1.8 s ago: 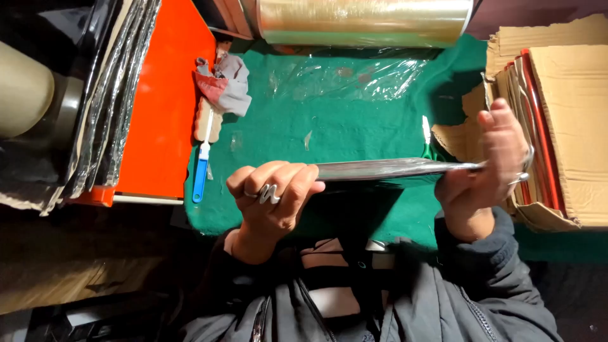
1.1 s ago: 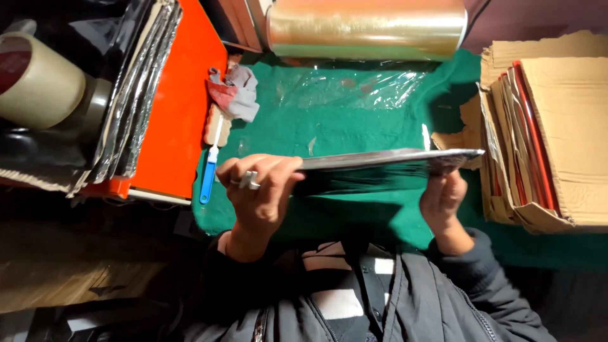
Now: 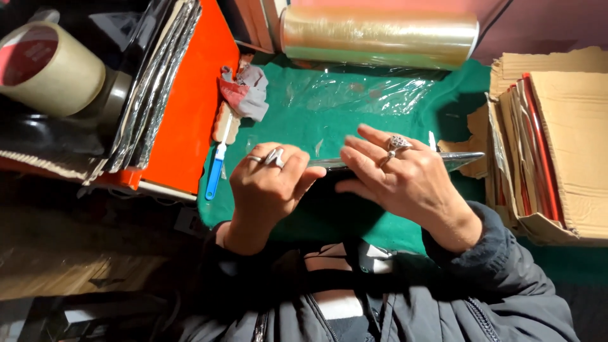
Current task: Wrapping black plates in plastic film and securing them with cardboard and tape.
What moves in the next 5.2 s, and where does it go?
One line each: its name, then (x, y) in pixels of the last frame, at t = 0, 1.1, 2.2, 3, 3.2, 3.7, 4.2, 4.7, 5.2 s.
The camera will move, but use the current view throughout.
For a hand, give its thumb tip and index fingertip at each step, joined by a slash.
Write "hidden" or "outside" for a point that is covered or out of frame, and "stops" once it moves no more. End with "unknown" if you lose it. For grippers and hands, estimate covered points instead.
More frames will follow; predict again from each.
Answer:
black square plate wrapped in plastic film: (353, 166) (372, 166) (382, 152) (377, 162) (370, 158) (352, 153) (353, 163) stops
left hand: (325, 168)/(304, 154) (336, 175)/(301, 168) (319, 177)/(306, 147) (320, 171)/(311, 162) (300, 165)/(281, 141) (295, 138)/(296, 140) (312, 136)/(295, 144) (329, 150)/(304, 115) (350, 155)/(329, 117)
right hand: (347, 181)/(353, 155) (460, 168)/(440, 153) (317, 173)/(326, 158) (485, 127)/(471, 85) (472, 132)/(442, 114) (427, 136)/(426, 146) (408, 142)/(412, 143) (384, 149)/(403, 117) (364, 151)/(384, 115)

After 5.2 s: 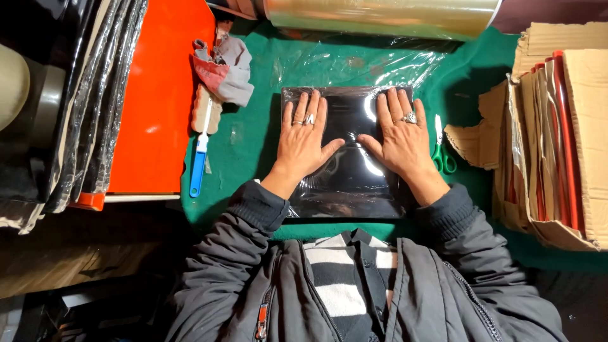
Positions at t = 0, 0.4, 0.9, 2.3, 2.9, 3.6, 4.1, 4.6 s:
left hand: (343, 142)/(320, 98) (343, 144)/(321, 99) (347, 149)/(331, 102) (351, 152)/(338, 110) (349, 156)/(339, 110) (341, 157)/(334, 105) (336, 159)/(321, 100) (336, 161)/(321, 107)
right hand: (359, 137)/(383, 96) (357, 141)/(379, 97) (353, 146)/(370, 102) (352, 151)/(356, 112) (346, 116)/(355, 71) (334, 149)/(346, 96) (335, 151)/(347, 103) (335, 153)/(346, 104)

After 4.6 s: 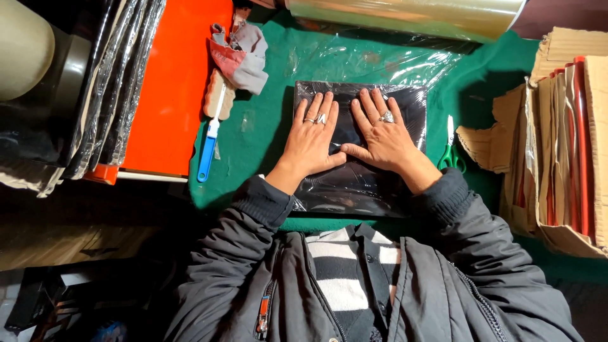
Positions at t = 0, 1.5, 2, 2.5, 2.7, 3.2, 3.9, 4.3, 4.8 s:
left hand: (343, 156)/(332, 101) (348, 187)/(342, 141) (358, 167)/(349, 118) (359, 165)/(349, 116) (358, 166)/(349, 117) (358, 167)/(348, 118) (353, 171)/(343, 126) (339, 199)/(332, 157) (352, 207)/(350, 164)
right hand: (343, 148)/(357, 100) (356, 200)/(361, 154) (359, 171)/(370, 123) (351, 170)/(363, 123) (351, 170)/(363, 124) (352, 170)/(363, 125) (363, 179)/(372, 137) (387, 204)/(387, 167) (372, 214)/(366, 172)

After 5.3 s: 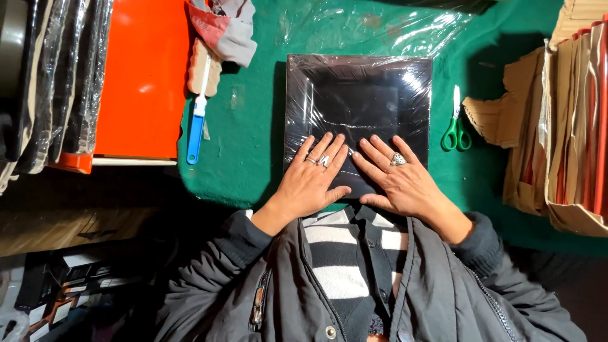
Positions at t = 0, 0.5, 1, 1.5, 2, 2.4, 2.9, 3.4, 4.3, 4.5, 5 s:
left hand: (350, 190)/(344, 145) (352, 169)/(338, 112) (352, 170)/(336, 114) (352, 166)/(340, 104) (355, 159)/(345, 98) (357, 161)/(344, 97) (356, 162)/(343, 97) (355, 161)/(344, 97) (346, 177)/(338, 123) (331, 188)/(328, 152) (288, 154)/(274, 132)
right hand: (360, 201)/(357, 153) (359, 169)/(371, 114) (357, 167)/(369, 116) (354, 168)/(368, 115) (354, 163)/(366, 104) (348, 147)/(357, 97) (347, 147)/(356, 97) (347, 147)/(357, 97) (369, 170)/(369, 130) (385, 186)/(379, 155) (417, 153)/(428, 127)

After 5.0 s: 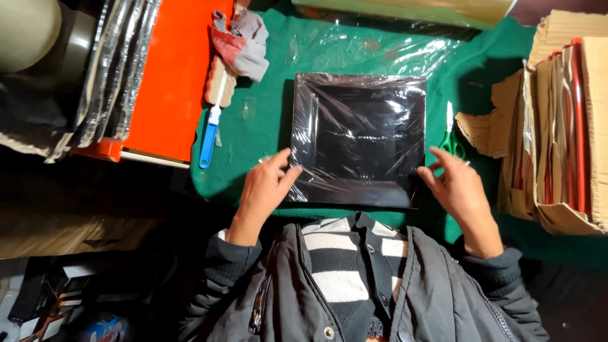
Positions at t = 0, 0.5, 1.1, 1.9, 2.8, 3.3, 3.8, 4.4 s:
roll of packing tape: (23, 28) (23, 28) (23, 28) (430, 180) hidden hidden hidden hidden
black square plate with spoon and cardboard backing: (40, 59) (40, 59) (40, 59) (40, 59) (40, 59) (40, 59) (26, 41) (18, 29)
left hand: (300, 169)/(288, 149) (306, 168)/(294, 147) (21, 28)/outside (386, 193)/(392, 186) (10, 96)/outside (59, 122)/(35, 87) (69, 128)/(49, 90) (55, 96)/(66, 81)
right hand: (418, 172)/(428, 148) (418, 176)/(425, 156) (417, 169)/(433, 146) (417, 207)/(424, 182) unknown

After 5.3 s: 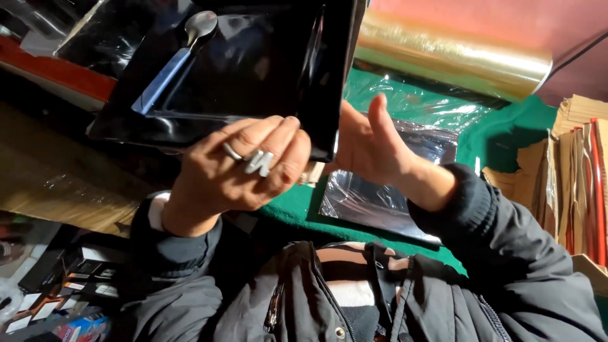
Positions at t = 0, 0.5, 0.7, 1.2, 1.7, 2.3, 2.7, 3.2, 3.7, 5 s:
black square plate wrapped in plastic film: (389, 185) (389, 185) (389, 185) (392, 181) (393, 188) (322, 179) (302, 184) (281, 188) (289, 176) (152, 75)
black square plate with spoon and cardboard backing: (242, 62) (306, 76) (403, 95) (517, 140) (489, 155) (457, 148) (437, 150) (420, 163) (403, 179) (403, 179)
left hand: (303, 147)/(298, 132) (377, 207)/(375, 183) (356, 189)/(362, 191) (349, 189)/(328, 184) (354, 195)/(352, 171) (281, 196)/(284, 173) (264, 211)/(265, 184) (238, 227)/(234, 197) (225, 226)/(228, 195) (7, 62)/(19, 53)
right hand: (382, 99)/(309, 95) (410, 137)/(395, 144) (464, 181)/(471, 170) (549, 219)/(525, 202) (519, 222)/(506, 198) (488, 203)/(477, 188) (475, 194)/(458, 175) (469, 196)/(460, 194) (432, 192)/(437, 163) (254, 40)/(241, 47)

